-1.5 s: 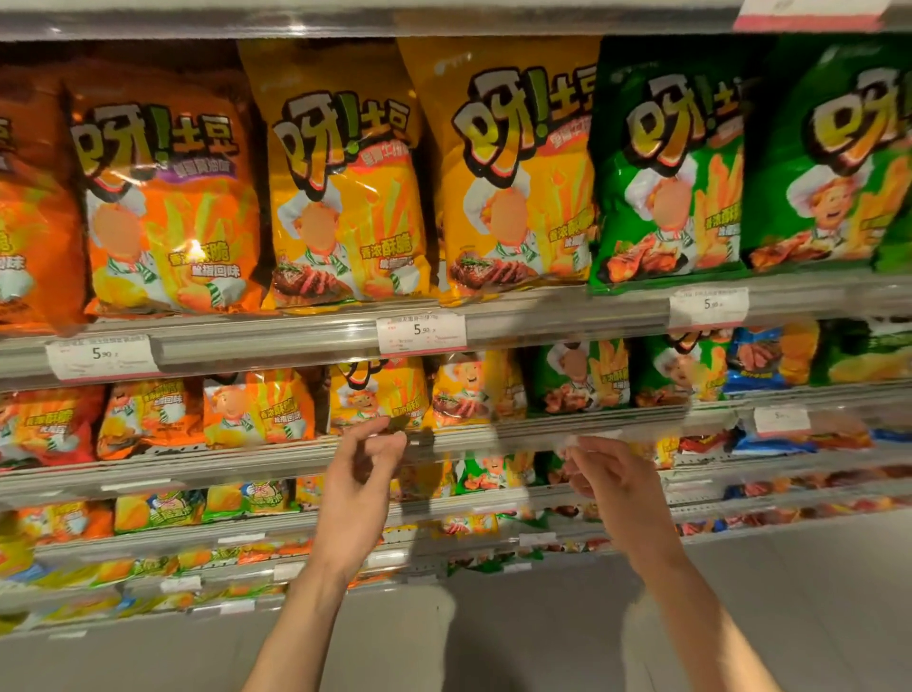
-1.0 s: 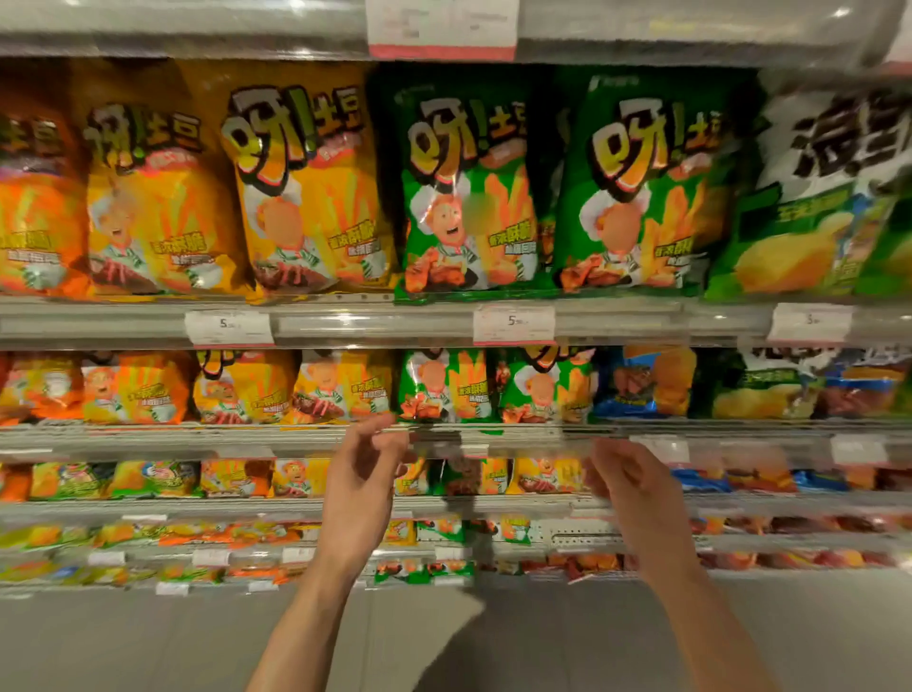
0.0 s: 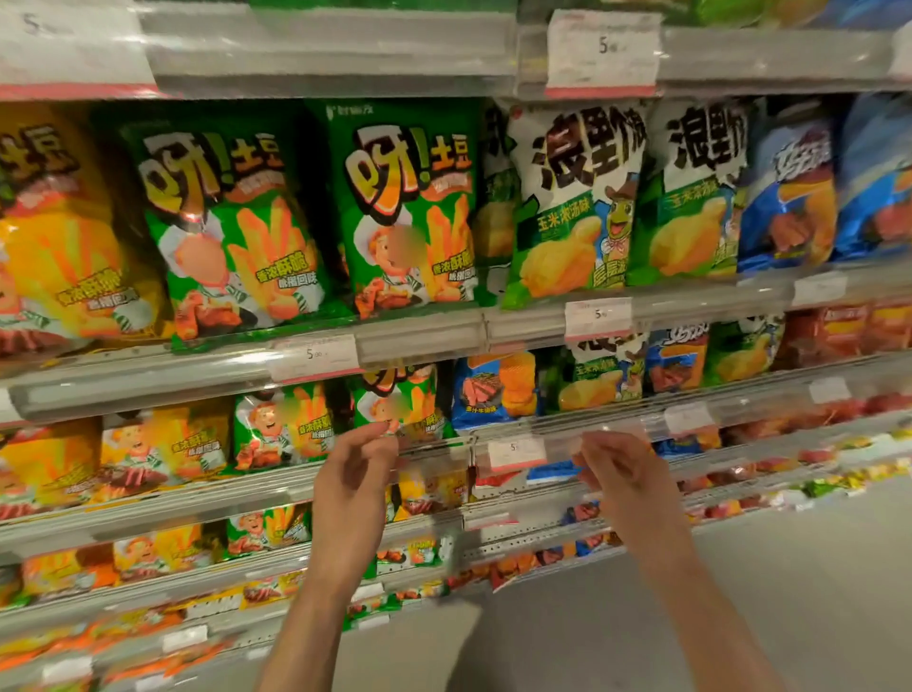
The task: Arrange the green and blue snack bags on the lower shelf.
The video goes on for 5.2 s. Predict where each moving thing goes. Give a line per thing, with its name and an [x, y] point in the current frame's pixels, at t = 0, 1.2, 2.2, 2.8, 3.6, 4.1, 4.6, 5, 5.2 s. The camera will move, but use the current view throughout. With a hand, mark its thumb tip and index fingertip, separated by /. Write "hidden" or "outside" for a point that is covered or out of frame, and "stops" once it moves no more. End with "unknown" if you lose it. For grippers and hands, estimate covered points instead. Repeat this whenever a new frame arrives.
blue steak-flavor chip bag: [494, 388] [494, 388] [503, 387] [538, 399] [610, 442] [731, 397] [748, 380] [734, 380] [731, 380]
green and white corn snack bag: [744, 347] [744, 347] [744, 347] [744, 347] [744, 347] [744, 347] [747, 348] [725, 352] [736, 349]
left hand: [389, 440]/[390, 428] [625, 366]/[557, 346] [505, 378]/[467, 376] [543, 393]/[508, 406] [616, 460]/[577, 437] [743, 417]/[699, 387] [749, 397]/[709, 372] [732, 398]/[690, 372] [725, 399]/[689, 373]
right hand: [587, 447]/[579, 441] [680, 372]/[684, 366] [602, 395]/[593, 377] [596, 386]/[585, 379] [640, 456]/[629, 427] [764, 422]/[743, 393] [785, 342]/[774, 334] [758, 336]/[764, 330] [770, 324]/[768, 331]

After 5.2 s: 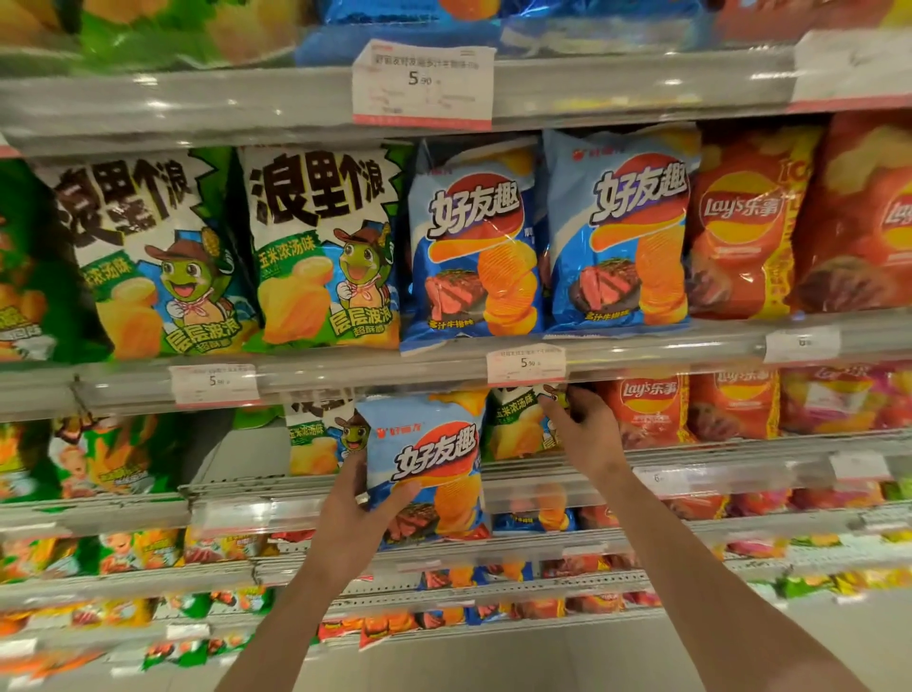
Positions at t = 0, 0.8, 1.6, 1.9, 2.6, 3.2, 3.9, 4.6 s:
blue steak-flavor chip bag: [425, 465] [420, 475] [523, 441] [528, 431] [528, 413] [533, 418] stops
green and white corn snack bag: [522, 421] [534, 453] [626, 471] [628, 469] [635, 476] [625, 480] [414, 519] [192, 487]
left hand: [412, 488]/[392, 450] [408, 496]/[392, 457] [518, 438]/[499, 419] [530, 424]/[496, 409] [534, 425]/[492, 389] [517, 449]/[512, 415] [375, 551]/[375, 490] [146, 508]/[152, 474]
right hand: [543, 397]/[548, 403] [557, 420]/[569, 426] [654, 481]/[653, 470] [655, 473]/[654, 474] [661, 483]/[663, 481] [647, 485]/[649, 479] [420, 534]/[446, 500] [288, 538]/[291, 520]

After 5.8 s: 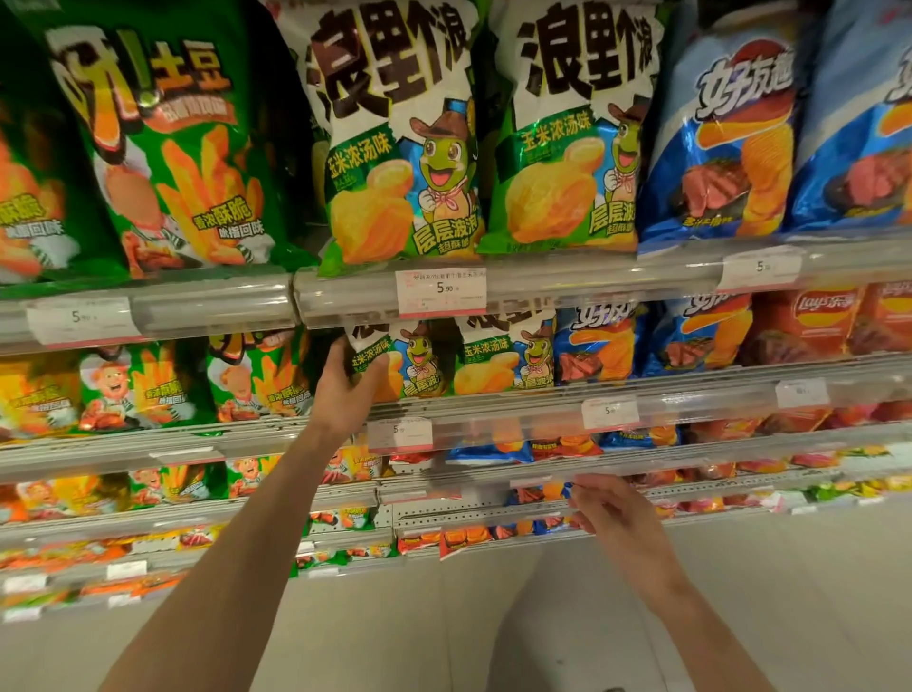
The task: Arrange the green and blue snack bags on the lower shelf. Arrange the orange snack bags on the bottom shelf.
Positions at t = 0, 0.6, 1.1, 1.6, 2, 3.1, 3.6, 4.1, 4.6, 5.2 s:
green and white corn snack bag: [395, 360] [363, 365] stops
orange-red chip bag: [566, 447] [566, 447] [566, 447] [566, 447] [566, 447] [576, 434] [584, 455] [556, 480] [484, 489] [485, 485]
blue steak-flavor chip bag: [489, 449] [489, 449] [489, 449] [489, 449] [489, 449] [489, 449] [489, 449] [489, 449] [489, 449] [522, 433]
left hand: [385, 356]/[359, 337] [366, 420]/[360, 414] [453, 494]/[456, 479] [522, 493]/[524, 479] [513, 494]/[516, 481] [514, 477]/[507, 456] [541, 469]/[528, 457] [551, 498]/[523, 478] [481, 511]/[453, 494] [478, 503]/[451, 486]
right hand: [576, 496]/[575, 486] [574, 488]/[574, 479] [629, 495]/[627, 482] [648, 496]/[642, 484] [618, 496]/[612, 489] [601, 427]/[599, 423] [611, 471]/[605, 468] [581, 507]/[573, 493] [530, 473]/[530, 465] [544, 442]/[542, 443]

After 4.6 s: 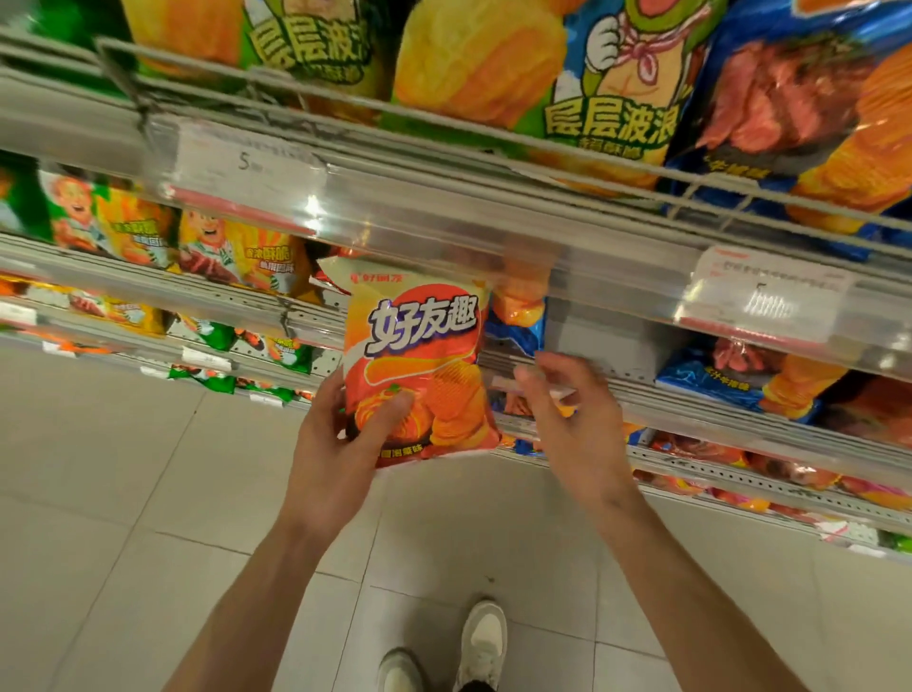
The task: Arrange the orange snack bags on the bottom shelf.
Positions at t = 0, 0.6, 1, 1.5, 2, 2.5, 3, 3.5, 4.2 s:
orange-red chip bag: [416, 364] [419, 356] [432, 355] [443, 360] [466, 354] [491, 324] [506, 301] [497, 311] [497, 311]
blue steak-flavor chip bag: [516, 314] [538, 306] [520, 303] [585, 323] [627, 345] stops
left hand: [403, 400]/[376, 357] [402, 384]/[375, 343] [404, 376]/[380, 341] [419, 373]/[395, 338] [435, 370]/[394, 334] [478, 355]/[447, 290] [469, 302]/[454, 272] [446, 339]/[432, 294] [90, 574]/[105, 491]
right hand: [520, 371]/[529, 360] [569, 335]/[565, 336] [515, 322]/[541, 331] [640, 349]/[637, 341] [645, 397]/[653, 380] [524, 358]/[533, 342] [527, 356]/[548, 312] [544, 380]/[554, 353] [651, 550]/[636, 520]

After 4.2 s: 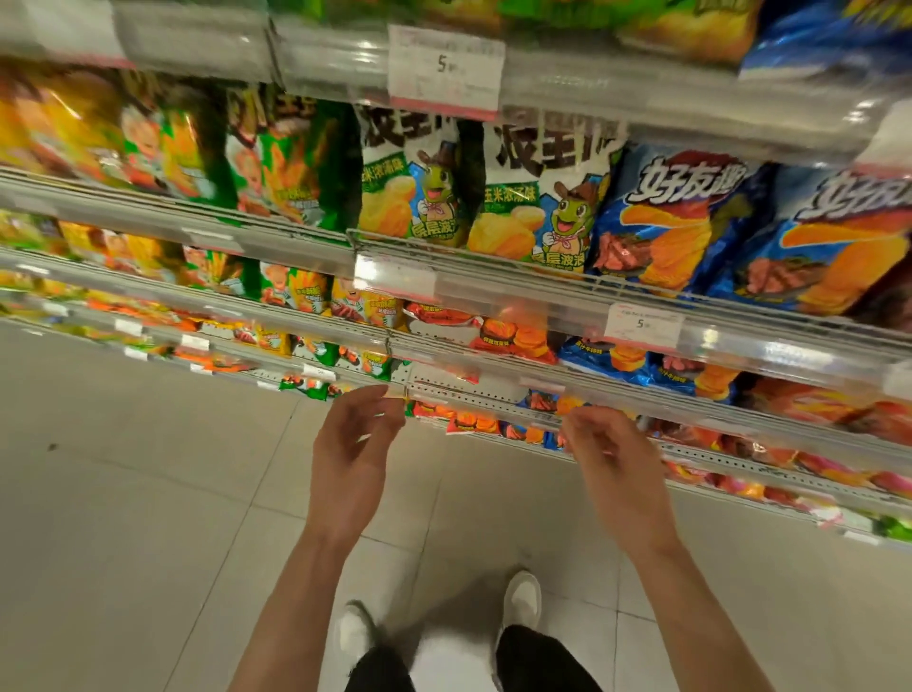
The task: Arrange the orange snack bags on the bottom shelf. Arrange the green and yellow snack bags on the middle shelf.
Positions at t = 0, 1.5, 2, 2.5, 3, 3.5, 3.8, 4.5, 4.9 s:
green potato stick bag: [217, 271] [217, 271] [217, 271] [217, 271] [205, 257] [208, 247] [196, 252] [224, 308] [271, 311]
left hand: [396, 409]/[390, 391] [45, 224]/[45, 215] [106, 257]/[107, 250] [180, 287]/[178, 277] [190, 278]/[177, 257] [191, 267]/[168, 235] [173, 268]/[156, 238] [189, 320]/[188, 283] [246, 317]/[237, 287]
right hand: [568, 420]/[567, 414] [231, 254]/[224, 248] [224, 287]/[218, 288] [259, 295]/[256, 295] [214, 286]/[232, 271] [204, 270]/[242, 243] [196, 269]/[233, 240] [231, 326]/[258, 299] [307, 316]/[330, 298]

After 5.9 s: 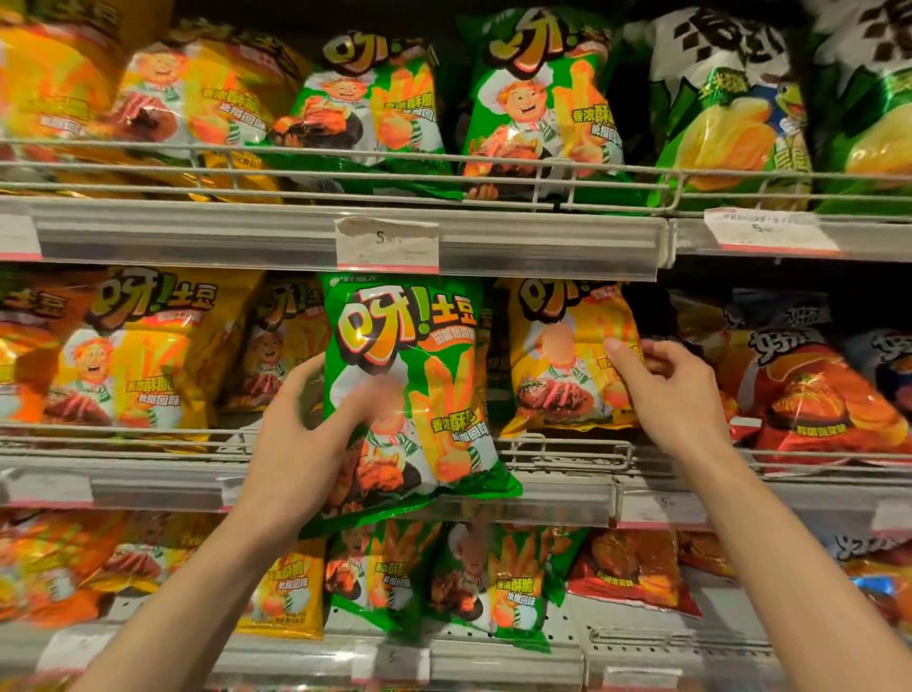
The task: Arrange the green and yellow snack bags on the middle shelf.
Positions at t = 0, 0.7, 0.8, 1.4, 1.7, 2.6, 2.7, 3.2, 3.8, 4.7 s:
green potato stick bag: [410, 399] [310, 405] [285, 406] [91, 409] [73, 409] [343, 415] [390, 407] [542, 370] [567, 365] [551, 370]
yellow potato stick bag: [570, 357] [516, 374] [493, 377] [332, 354] [316, 351] [282, 355] stops
left hand: [374, 389]/[347, 344] [284, 392]/[258, 352] [244, 400]/[224, 356] [29, 401]/[17, 362] outside [310, 419]/[298, 379] [346, 401]/[343, 370] [438, 390]/[405, 346] [422, 394]/[394, 352] [424, 399]/[394, 356]
right hand: [610, 336]/[629, 340] [570, 364]/[572, 368] [539, 364]/[546, 370] [335, 333]/[371, 333] [295, 359]/[352, 320] [370, 393]/[377, 380] [415, 388]/[427, 369] [585, 327]/[577, 340] [603, 330]/[598, 349] [531, 389]/[593, 325]

